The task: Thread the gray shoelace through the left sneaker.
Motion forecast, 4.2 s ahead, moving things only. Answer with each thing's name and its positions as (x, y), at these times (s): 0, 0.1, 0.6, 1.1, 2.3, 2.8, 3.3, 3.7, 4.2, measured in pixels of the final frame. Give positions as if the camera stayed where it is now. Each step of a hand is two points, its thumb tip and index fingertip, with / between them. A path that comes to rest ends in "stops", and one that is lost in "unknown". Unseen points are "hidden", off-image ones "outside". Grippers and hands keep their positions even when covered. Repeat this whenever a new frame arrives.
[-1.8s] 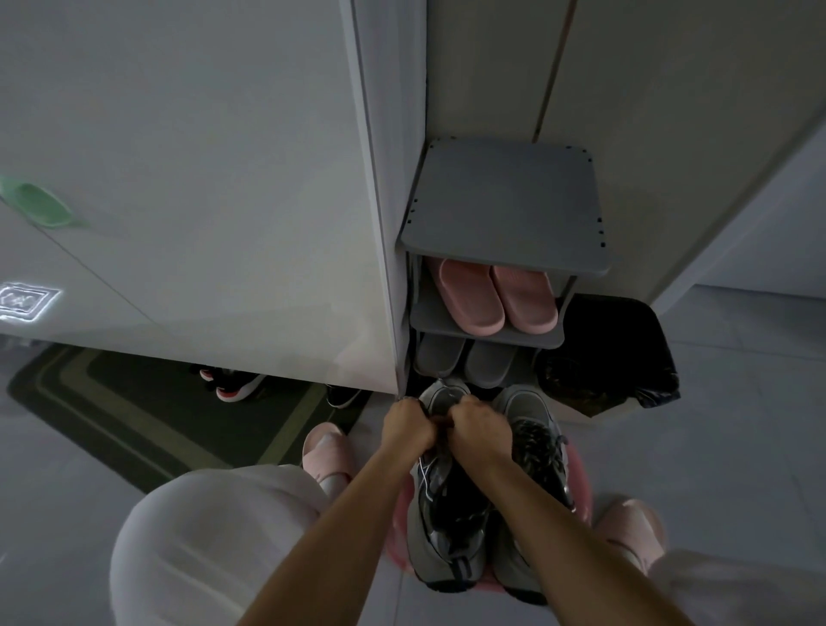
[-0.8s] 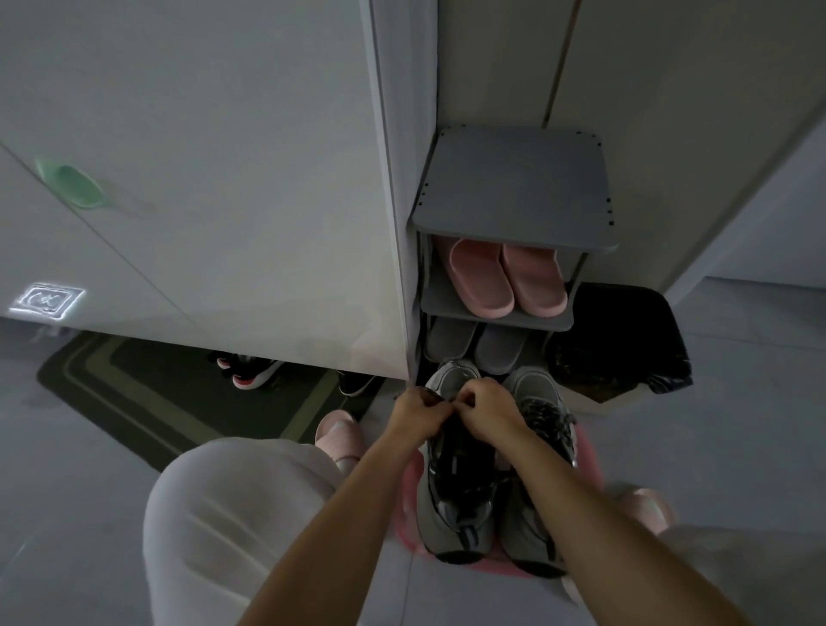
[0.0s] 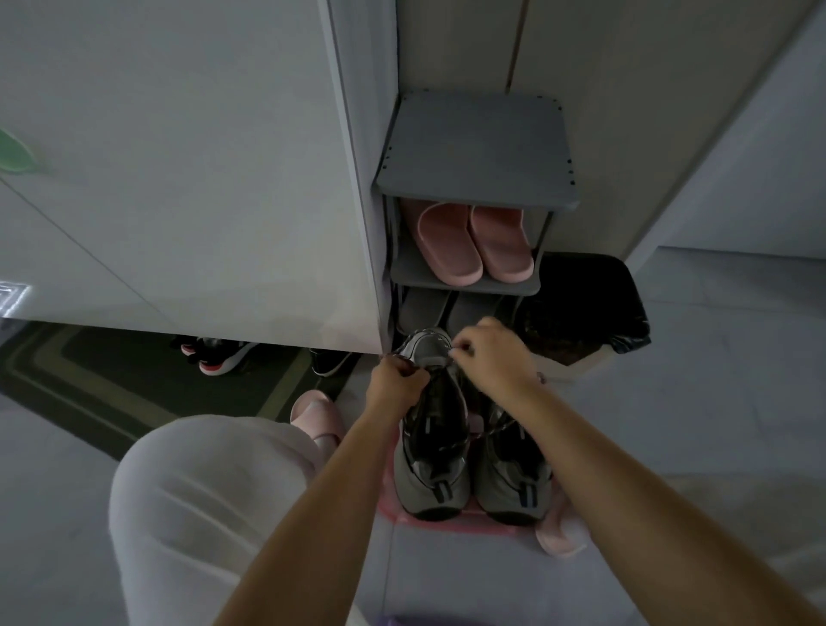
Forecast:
gray shoelace: (436, 361) (430, 367) (446, 364) (426, 367) (443, 364) (464, 361) (473, 328) (470, 333) (455, 340)
left hand: (423, 373)/(417, 378) (422, 370)/(410, 369) (421, 369)/(409, 368) (422, 368)/(407, 358) (421, 370)/(413, 388) (390, 363)/(379, 389) (523, 376)/(507, 392) (475, 330)/(476, 350) (446, 329)/(446, 347)
right hand: (449, 347)/(456, 338) (436, 365)/(435, 352) (521, 356)/(520, 351) (439, 360)/(443, 357) (474, 353)/(474, 358) (544, 348)/(550, 351) (484, 298)/(489, 314) (478, 297)/(480, 330) (477, 351)/(479, 362)

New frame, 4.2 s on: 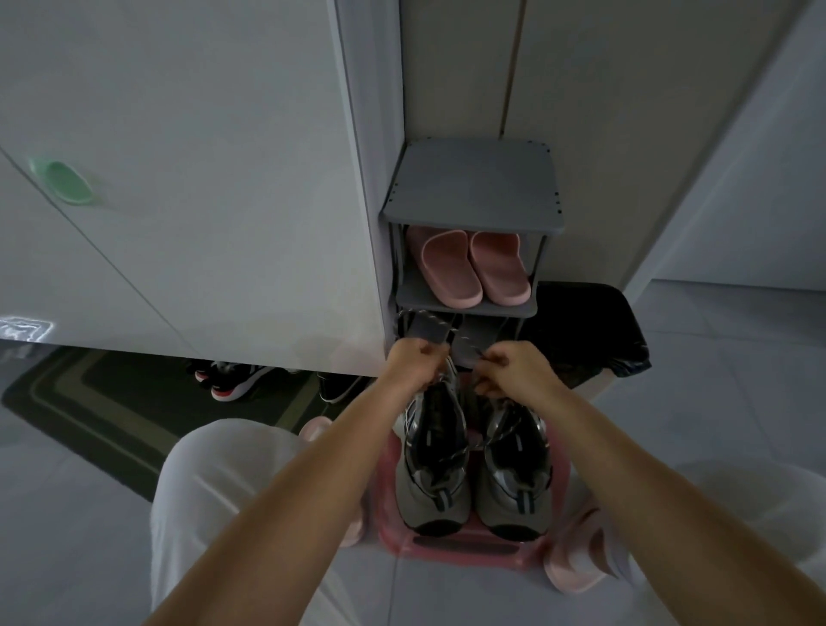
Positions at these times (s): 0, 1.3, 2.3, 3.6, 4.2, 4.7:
gray shoelace: (454, 355) (439, 382) (447, 393) (425, 389) (419, 391) (403, 369)
left hand: (446, 344)/(446, 362) (427, 384)/(431, 384) (440, 390)/(440, 385) (405, 383)/(393, 404) (409, 391)/(407, 386) (408, 345)/(407, 359)
right hand: (475, 366)/(477, 375) (440, 387)/(468, 358) (450, 394)/(467, 398) (458, 398)/(467, 394) (452, 376)/(462, 396) (418, 347)/(422, 356)

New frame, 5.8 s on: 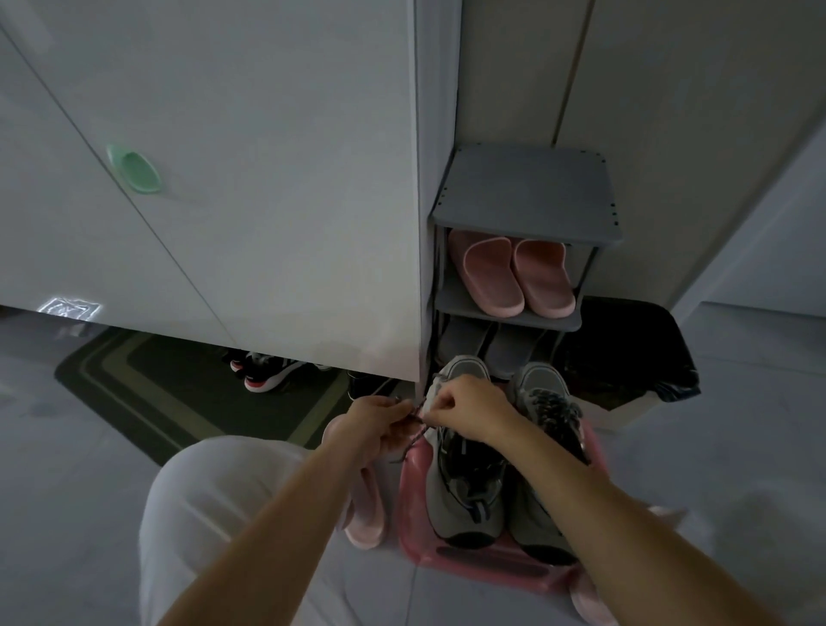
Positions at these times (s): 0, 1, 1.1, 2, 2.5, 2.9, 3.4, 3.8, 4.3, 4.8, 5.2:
gray shoelace: (422, 423) (453, 392) (454, 393) (466, 384) (457, 393) (466, 389) (493, 391) (462, 390) (501, 395) (471, 393) (505, 389)
left hand: (410, 408)/(414, 413) (444, 389)/(440, 399) (445, 392)/(440, 400) (460, 401)/(446, 409) (459, 402)/(455, 406) (457, 397)/(453, 382) (462, 402)/(453, 393) (463, 402)/(449, 398) (465, 405)/(455, 406) (459, 401)/(453, 406) (457, 399)/(450, 410)
right hand: (417, 418)/(429, 421) (465, 395)/(462, 402) (464, 395)/(458, 398) (504, 384)/(501, 392) (467, 394)/(456, 396) (480, 386)/(476, 390) (559, 370)/(553, 377) (476, 391)/(481, 391) (562, 391)/(571, 396) (473, 387)/(483, 385) (566, 375)/(573, 386)

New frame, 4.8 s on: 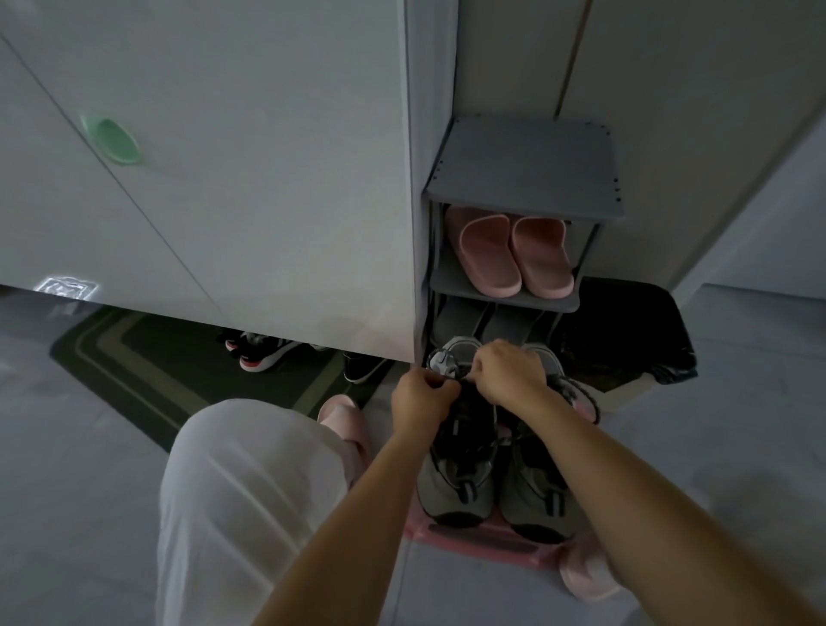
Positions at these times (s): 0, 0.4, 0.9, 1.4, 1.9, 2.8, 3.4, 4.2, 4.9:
gray shoelace: (465, 374) (499, 370) (510, 371) (536, 350) (520, 349) (493, 370) (485, 370) (481, 380) (470, 378)
left hand: (452, 382)/(446, 387) (450, 380)/(443, 391) (451, 379)/(439, 396) (452, 354)/(454, 368) (519, 315)/(517, 334) (486, 392)/(467, 393) (480, 388)/(475, 388) (451, 375)/(466, 377) (451, 370)/(451, 357)
right hand: (467, 368)/(477, 366) (561, 357)/(568, 368) (589, 362)/(595, 373) (578, 325)/(578, 329) (531, 361)/(532, 369) (504, 365)/(500, 373) (495, 370)/(501, 376) (488, 389)/(502, 399) (483, 393)/(490, 402)

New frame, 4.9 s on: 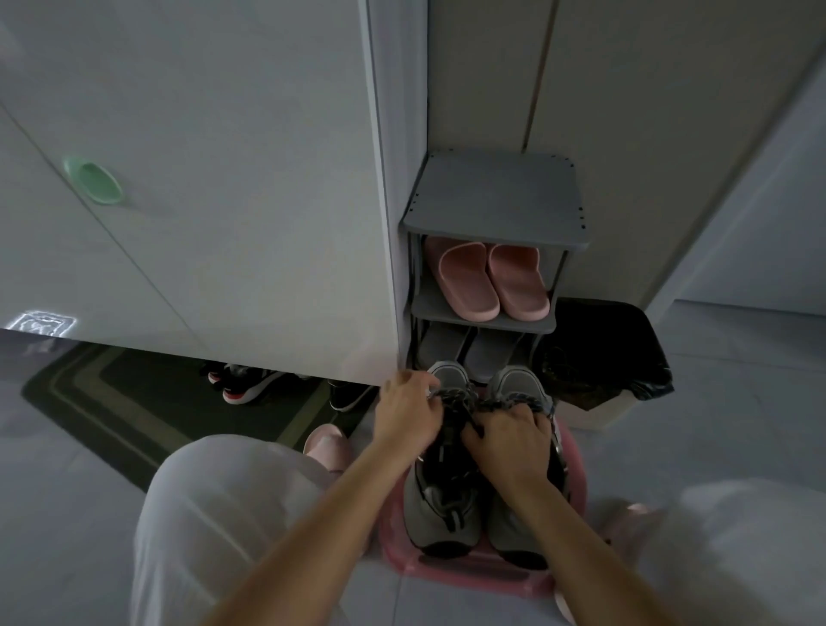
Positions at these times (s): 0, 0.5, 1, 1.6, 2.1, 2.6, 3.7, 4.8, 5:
gray shoelace: (453, 403) (455, 403) (440, 406) (447, 404) (446, 406) (447, 404) (420, 340) (426, 406) (427, 405)
left hand: (433, 395)/(434, 382) (437, 393)/(437, 400) (412, 409)/(410, 417) (421, 392)/(417, 411) (429, 405)/(418, 426) (435, 391)/(430, 401) (416, 344)/(419, 352) (425, 400)/(424, 400) (428, 403)/(424, 404)
right hand: (466, 418)/(474, 426) (466, 413)/(471, 413) (473, 413)/(486, 397) (468, 414)/(477, 425) (468, 415)/(477, 427) (464, 417)/(472, 401) (436, 319)/(438, 328) (442, 411)/(444, 409) (437, 410)/(436, 402)

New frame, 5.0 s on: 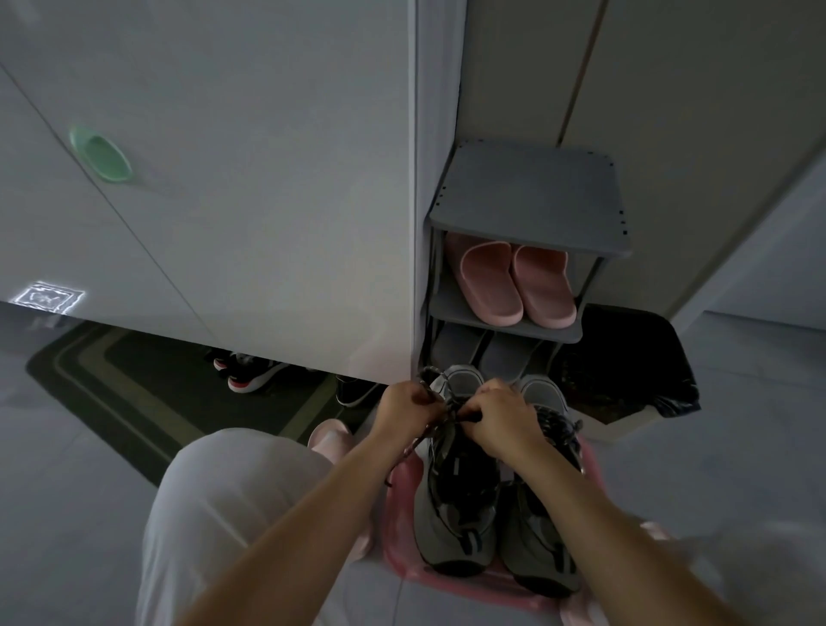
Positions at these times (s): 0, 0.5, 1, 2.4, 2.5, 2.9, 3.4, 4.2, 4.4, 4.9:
gray shoelace: (444, 413) (449, 409) (450, 412) (462, 412) (454, 417) (475, 413) (459, 407) (480, 413) (489, 413) (508, 412)
left hand: (444, 411)/(441, 413) (443, 408)/(441, 415) (444, 414)/(438, 418) (458, 432)/(443, 424) (460, 432)/(443, 424) (457, 430)/(439, 418) (460, 433)/(452, 410) (463, 430)/(454, 418) (462, 422)/(447, 430) (428, 420)/(427, 432)
right hand: (454, 420)/(452, 410) (454, 419)/(451, 411) (451, 429)/(448, 413) (483, 397)/(486, 396) (462, 410)/(463, 405) (539, 396)/(544, 405) (467, 400)/(476, 392) (503, 393)/(504, 400) (513, 394)/(519, 405) (607, 407)/(626, 429)

